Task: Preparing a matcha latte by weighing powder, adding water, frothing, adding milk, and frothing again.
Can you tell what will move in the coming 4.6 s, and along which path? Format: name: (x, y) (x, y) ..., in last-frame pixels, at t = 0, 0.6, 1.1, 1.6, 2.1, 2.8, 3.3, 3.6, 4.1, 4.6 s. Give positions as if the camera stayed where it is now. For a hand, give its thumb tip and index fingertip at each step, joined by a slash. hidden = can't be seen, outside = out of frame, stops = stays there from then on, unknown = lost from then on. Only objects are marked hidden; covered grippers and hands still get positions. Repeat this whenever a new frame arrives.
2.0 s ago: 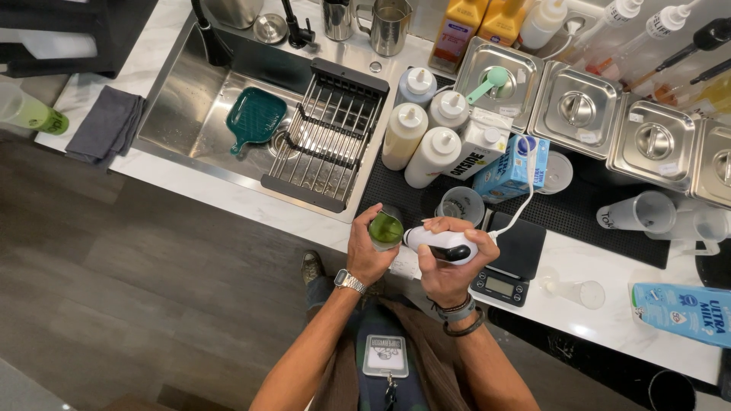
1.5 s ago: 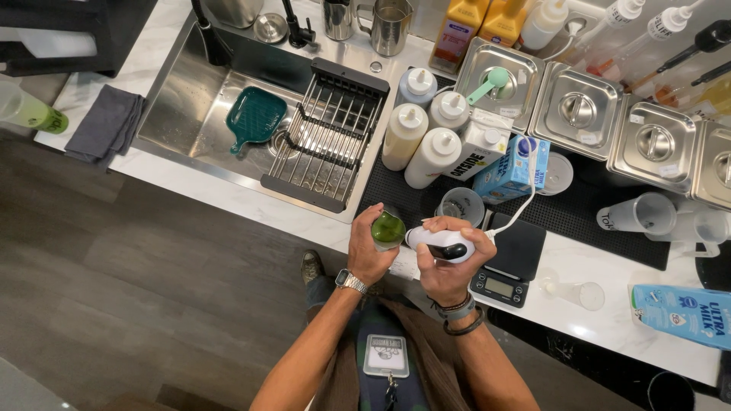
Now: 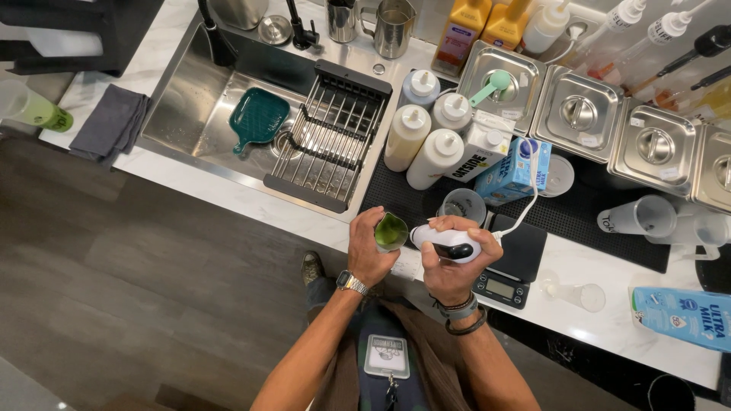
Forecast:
white corded handheld frother: (445, 243) (442, 253) (439, 256) (435, 253) (436, 247) (434, 248) (433, 248) (433, 249) (433, 250) (432, 255)
left hand: (394, 244)/(385, 215) (390, 248)/(381, 219) (387, 250)/(377, 222) (390, 250)/(375, 220) (396, 250)/(372, 219) (399, 250)/(369, 220) (398, 249)/(372, 218) (398, 248)/(372, 217) (401, 250)/(375, 219) (395, 253)/(368, 223)

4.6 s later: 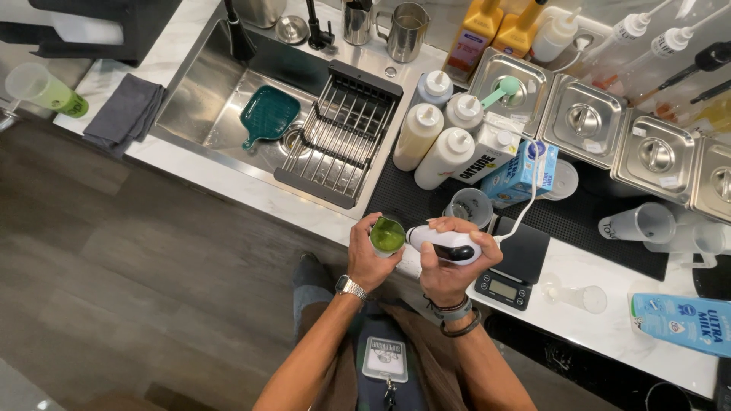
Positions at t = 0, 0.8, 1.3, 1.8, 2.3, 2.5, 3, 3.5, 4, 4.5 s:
small steel pitcher of matcha: (387, 235) (381, 227) (387, 230) (376, 218) (384, 219) (389, 219) (394, 216) stops
white corded handheld frother: (444, 244) (437, 240) (444, 246) (423, 236) (421, 236) (429, 237) (433, 231) stops
left hand: (402, 248)/(377, 217) (396, 241)/(371, 211) (400, 243)/(377, 215) (389, 232)/(368, 202) (394, 233)/(378, 201) (397, 234)/(384, 203) (400, 230)/(390, 199) (401, 227)/(393, 195) stops
right hand: (426, 235)/(472, 232) (418, 233)/(465, 226) (423, 238)/(472, 233) (405, 229)/(454, 228) (408, 226)/(450, 230) (415, 225)/(456, 232) (421, 220)/(462, 226) stops

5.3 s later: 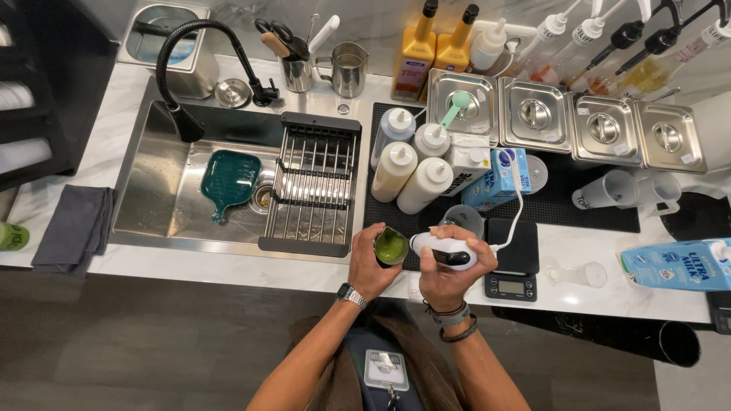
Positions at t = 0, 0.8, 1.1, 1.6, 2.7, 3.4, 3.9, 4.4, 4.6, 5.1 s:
white corded handheld frother: (444, 251) (436, 253) (437, 253) (439, 250) (433, 252) (423, 245) (427, 244) (431, 246) (431, 250) (438, 252)
right hand: (426, 244)/(468, 240) (416, 246)/(457, 240) (416, 245)/(457, 238) (419, 243)/(461, 238) (414, 245)/(455, 240) (404, 240)/(441, 232) (409, 240)/(447, 231) (412, 241)/(452, 233) (412, 244)/(450, 236) (419, 246)/(458, 239)

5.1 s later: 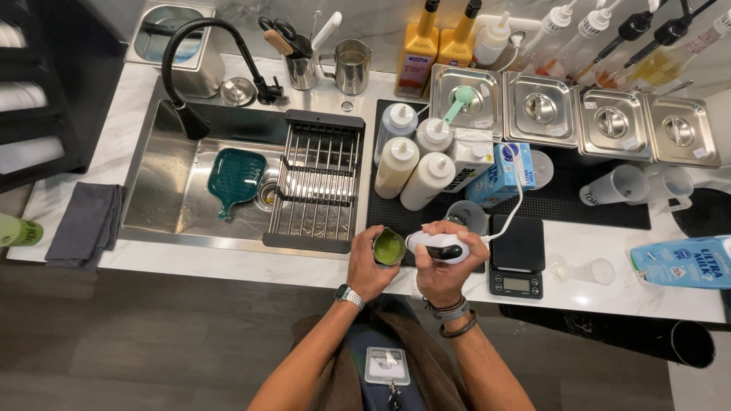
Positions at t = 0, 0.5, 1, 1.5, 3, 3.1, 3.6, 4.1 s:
white corded handheld frother: (439, 247) (434, 243) (431, 237) (436, 239) (425, 239) (425, 240) (426, 247) (426, 250)
right hand: (419, 241)/(459, 234) (414, 236)/(452, 230) (412, 232)/(449, 223) (417, 234)/(453, 224) (408, 233)/(446, 223) (409, 234)/(447, 224) (410, 240)/(449, 230) (409, 244)/(449, 234)

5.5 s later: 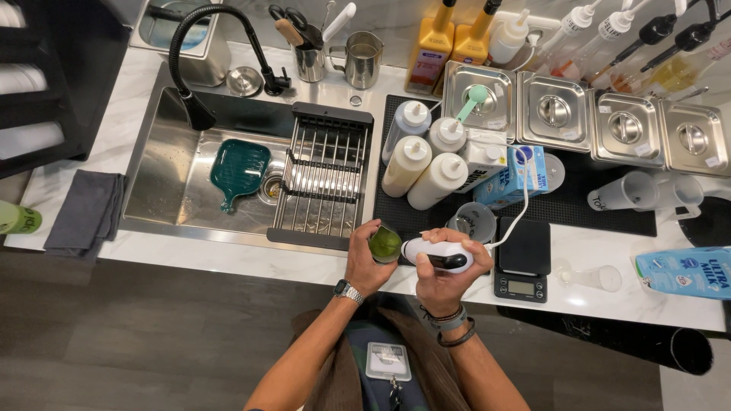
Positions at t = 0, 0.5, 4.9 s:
small steel pitcher of matcha: (385, 244) (383, 246) (397, 323)
left hand: (393, 255)/(378, 230) (400, 258)/(375, 230) (430, 328)/(366, 310)

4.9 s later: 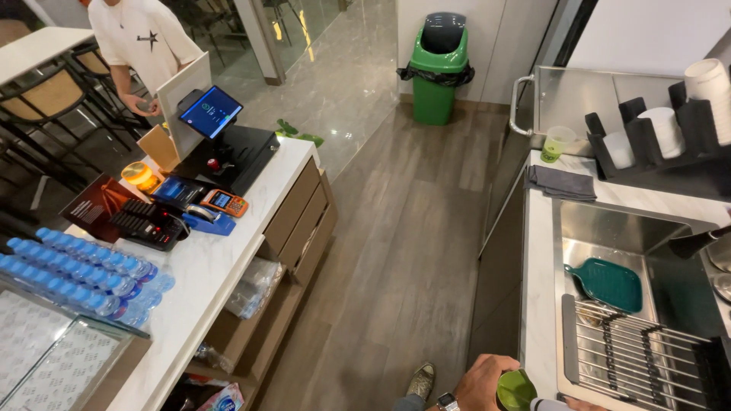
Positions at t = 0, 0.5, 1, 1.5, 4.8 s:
small steel pitcher of matcha: (515, 390) (500, 382) (494, 385) (501, 382) (480, 357)
left hand: outside/(517, 365) (517, 391)/(504, 362) (495, 402)/(495, 364) (506, 401)/(504, 358) (490, 374)/(485, 345)

